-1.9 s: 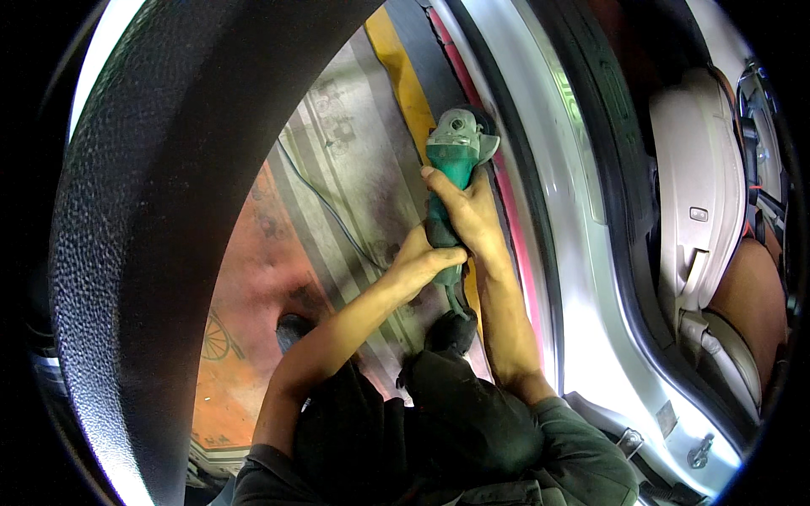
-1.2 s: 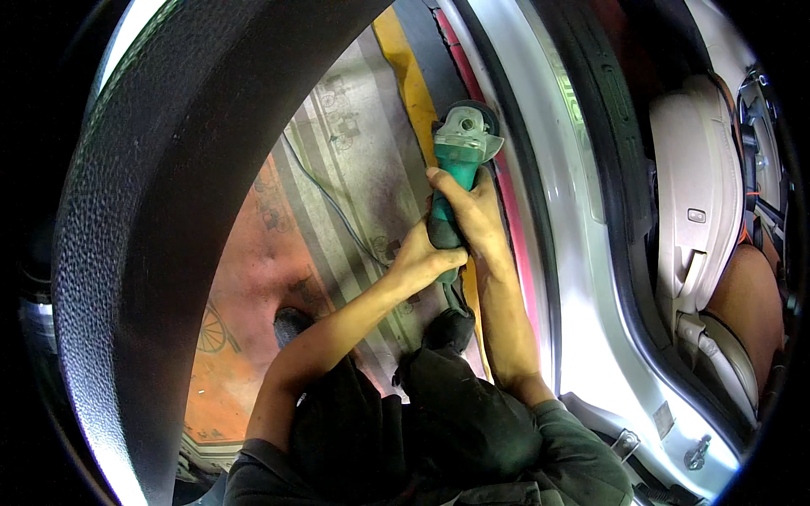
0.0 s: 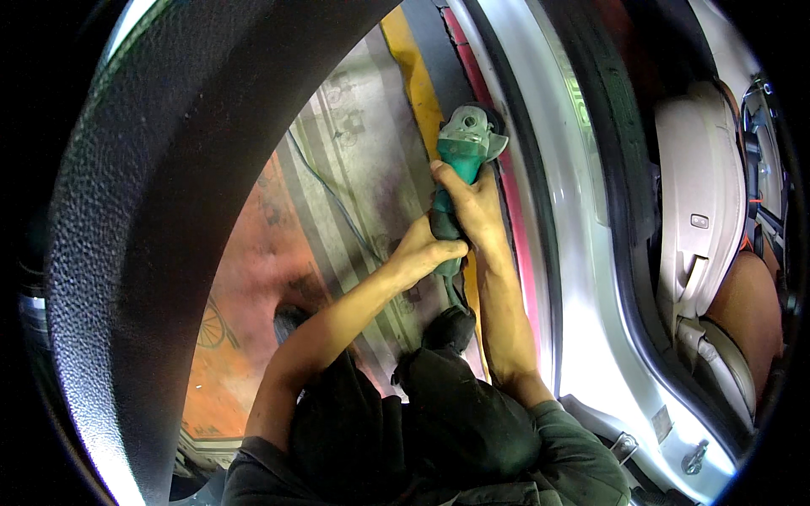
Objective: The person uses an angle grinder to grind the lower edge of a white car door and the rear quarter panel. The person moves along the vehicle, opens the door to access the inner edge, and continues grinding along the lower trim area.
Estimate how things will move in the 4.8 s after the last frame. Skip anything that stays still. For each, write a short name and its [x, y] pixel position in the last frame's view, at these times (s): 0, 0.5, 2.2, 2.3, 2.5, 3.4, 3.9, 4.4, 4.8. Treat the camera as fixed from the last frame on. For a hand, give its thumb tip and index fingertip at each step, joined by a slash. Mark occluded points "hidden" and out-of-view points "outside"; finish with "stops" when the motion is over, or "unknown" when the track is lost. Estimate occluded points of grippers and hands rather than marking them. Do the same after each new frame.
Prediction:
right hand: [437, 163]/[453, 162] [437, 163]/[453, 161] [437, 177]/[468, 176] [437, 178]/[468, 177] [435, 169]/[465, 169] [437, 169]/[469, 172] [435, 170]/[466, 170] [436, 166]/[462, 167] [437, 168]/[460, 165]

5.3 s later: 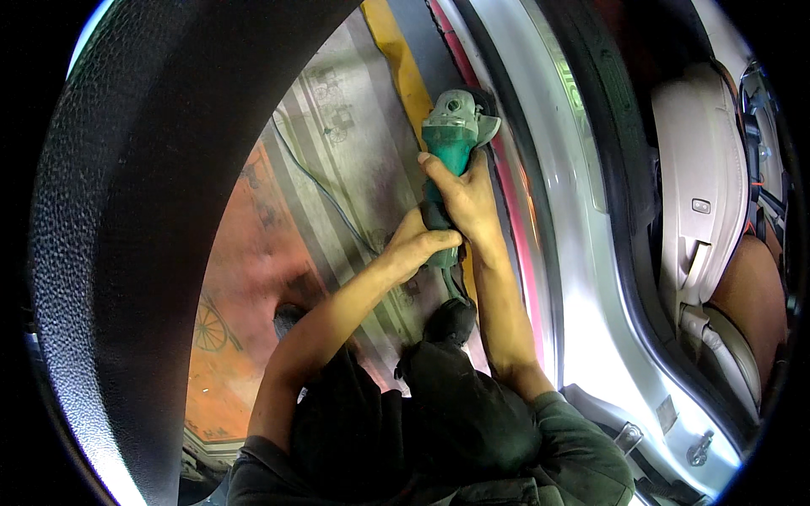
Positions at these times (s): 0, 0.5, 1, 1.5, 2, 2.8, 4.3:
green corded angle grinder: [449, 152] [449, 151] [452, 154] [448, 148] [454, 153] [456, 155] [440, 168]
left hand: [453, 239]/[458, 213] [459, 235]/[459, 203] [455, 240]/[440, 200] [435, 228]/[419, 185] [443, 234]/[424, 189] [450, 239]/[428, 194] [440, 244]/[432, 197]
right hand: [427, 159]/[448, 157] [428, 154]/[447, 149] [430, 157]/[439, 152] [421, 155]/[424, 151] [429, 162]/[433, 160] [433, 163]/[437, 160] [416, 159]/[423, 164]

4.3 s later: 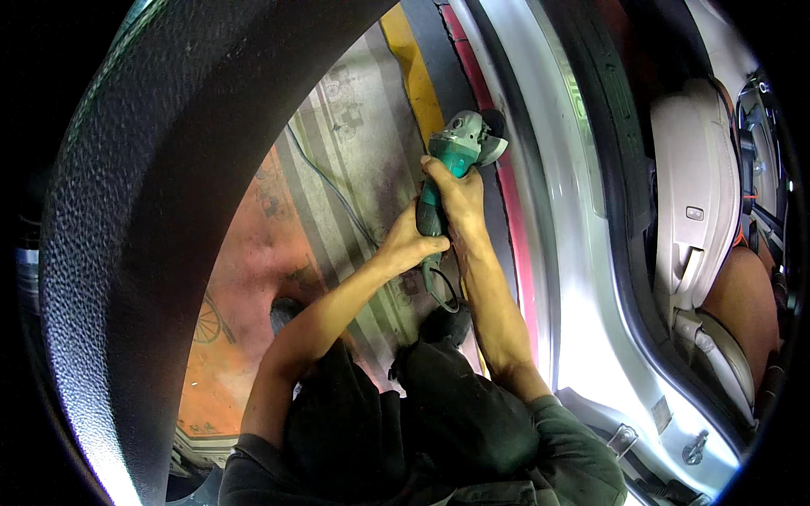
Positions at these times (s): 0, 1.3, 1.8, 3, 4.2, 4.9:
green corded angle grinder: [449, 170] [456, 164] [454, 157] [454, 156] [410, 144] [417, 130]
left hand: [445, 243]/[438, 198] [453, 242]/[446, 205] [454, 237]/[446, 202] [458, 236]/[449, 199] [358, 169]/[360, 131] [370, 169]/[370, 134]
right hand: [428, 159]/[433, 164] [430, 158]/[434, 160] [431, 151]/[434, 156] [431, 149]/[434, 155] [385, 132]/[395, 129] [389, 135]/[400, 117]

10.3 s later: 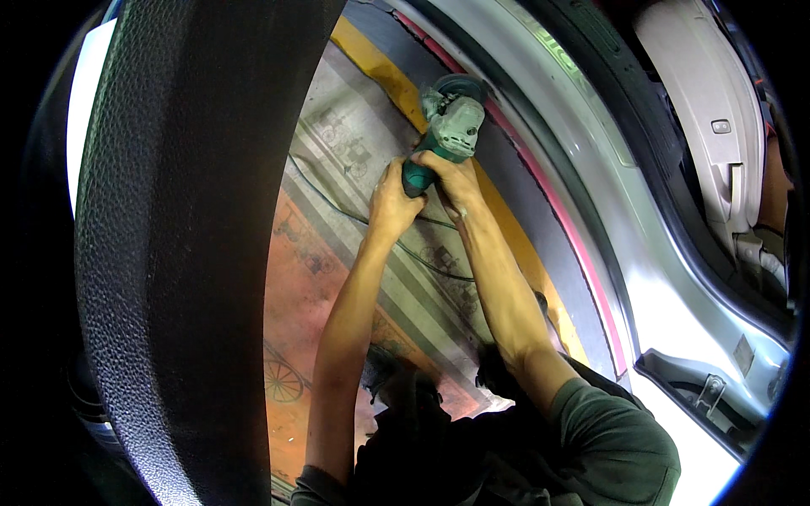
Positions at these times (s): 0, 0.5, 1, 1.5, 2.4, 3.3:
left hand: [424, 195]/[409, 162] [424, 195]/[411, 163] [429, 197]/[414, 164] [430, 198]/[415, 167] [435, 197]/[417, 165] [440, 203]/[420, 169]

